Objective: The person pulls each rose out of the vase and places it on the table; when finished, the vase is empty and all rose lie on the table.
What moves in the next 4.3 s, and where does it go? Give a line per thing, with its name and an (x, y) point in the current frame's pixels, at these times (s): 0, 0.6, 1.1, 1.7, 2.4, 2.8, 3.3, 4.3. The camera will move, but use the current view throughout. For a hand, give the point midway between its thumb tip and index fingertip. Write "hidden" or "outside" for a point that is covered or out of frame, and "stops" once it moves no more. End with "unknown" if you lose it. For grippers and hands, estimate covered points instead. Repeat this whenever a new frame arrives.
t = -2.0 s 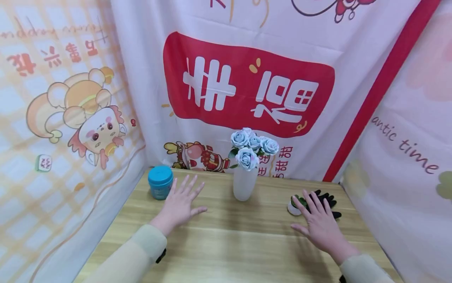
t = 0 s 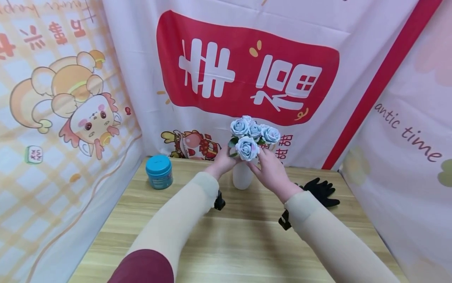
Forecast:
light blue rose: (246, 148) (248, 148) (256, 150) (227, 104) (169, 152) (174, 185) (178, 188) hidden
left hand: (240, 147) (239, 146) (247, 150) (232, 126) (161, 183) (163, 211) (167, 212) (237, 137)

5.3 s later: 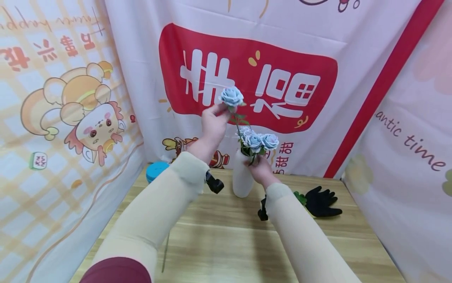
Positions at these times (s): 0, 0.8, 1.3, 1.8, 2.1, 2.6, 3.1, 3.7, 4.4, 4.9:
light blue rose: (232, 97) (188, 137) (198, 182) (198, 190) (203, 193) stops
light blue rose: (270, 141) (270, 141) (270, 141) (270, 141) (270, 141) (270, 141) (270, 141) (269, 121) (273, 140) (275, 137)
light blue rose: (254, 141) (254, 141) (254, 141) (254, 141) (254, 141) (254, 141) (255, 141) (249, 122) (254, 138) (257, 138)
left hand: (230, 105) (186, 150) (193, 192) (188, 199) (193, 197) (238, 161) (250, 150) (249, 129) (251, 144) (257, 149)

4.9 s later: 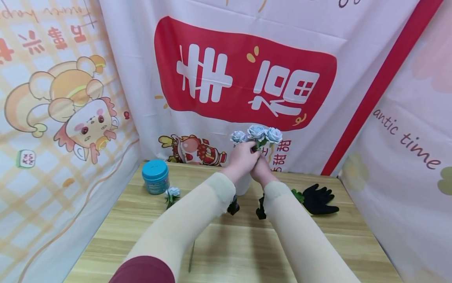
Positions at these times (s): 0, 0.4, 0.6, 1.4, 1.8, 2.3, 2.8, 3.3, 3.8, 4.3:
light blue rose: (273, 135) (271, 138) (267, 141) (255, 121) (245, 110) (204, 107) (177, 161) (149, 189) (145, 196) (143, 198)
left hand: (256, 147) (257, 148) (256, 147) (250, 128) (244, 117) (208, 120) (174, 175) (144, 202) (139, 207) (150, 185)

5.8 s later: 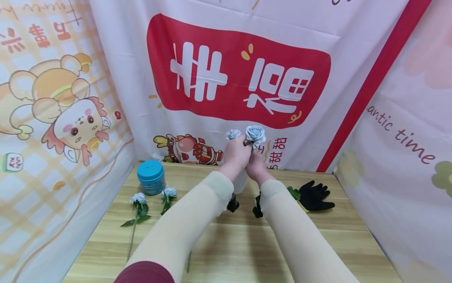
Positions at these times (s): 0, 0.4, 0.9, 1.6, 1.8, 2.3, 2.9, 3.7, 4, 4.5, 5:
light blue rose: (255, 134) (259, 110) (219, 145) (220, 191) (220, 192) (222, 193) hidden hidden hidden hidden hidden
light blue rose: hidden hidden (253, 139) (253, 139) (253, 139) (253, 139) (253, 139) (253, 139) (253, 138) (253, 133) (267, 108)
left hand: (248, 142) (253, 120) (219, 159) (216, 200) (217, 201) (219, 195) (236, 149) stops
right hand: (241, 151) (243, 153) (241, 152) (241, 151) (241, 151) (241, 151) (243, 152) (246, 145) (249, 143) (249, 137) (259, 112)

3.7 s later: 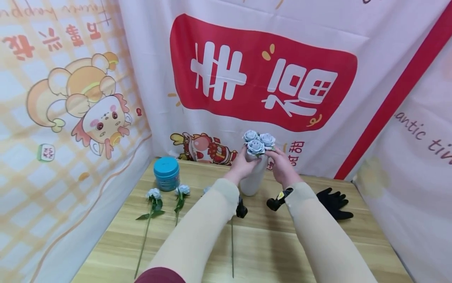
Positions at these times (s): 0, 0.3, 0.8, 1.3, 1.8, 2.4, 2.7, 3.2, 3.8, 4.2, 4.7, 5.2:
light blue rose: (268, 141) (269, 140) (270, 135) (287, 110) (316, 91) (275, 179) (266, 197) (262, 201) stops
light blue rose: (256, 147) (256, 147) (256, 147) (256, 147) (256, 147) (256, 147) (256, 147) (256, 147) (256, 147) (256, 147) (255, 142) (266, 128)
right hand: (262, 147) (265, 145) (266, 139) (278, 114) (307, 98) (269, 186) (261, 204) (259, 209) (264, 160) (254, 151) (252, 149) (260, 131)

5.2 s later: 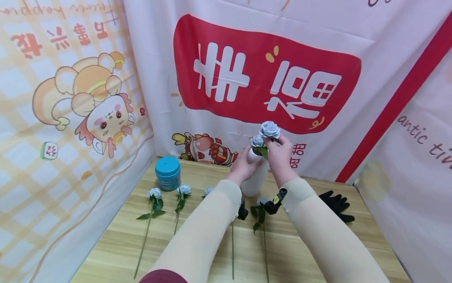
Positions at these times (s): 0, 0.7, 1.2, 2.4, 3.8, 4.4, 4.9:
light blue rose: (270, 130) (313, 98) (316, 124) (285, 204) hidden (280, 203) hidden
right hand: (262, 133) (300, 103) (305, 130) (283, 210) (264, 151) (252, 147) (248, 147)

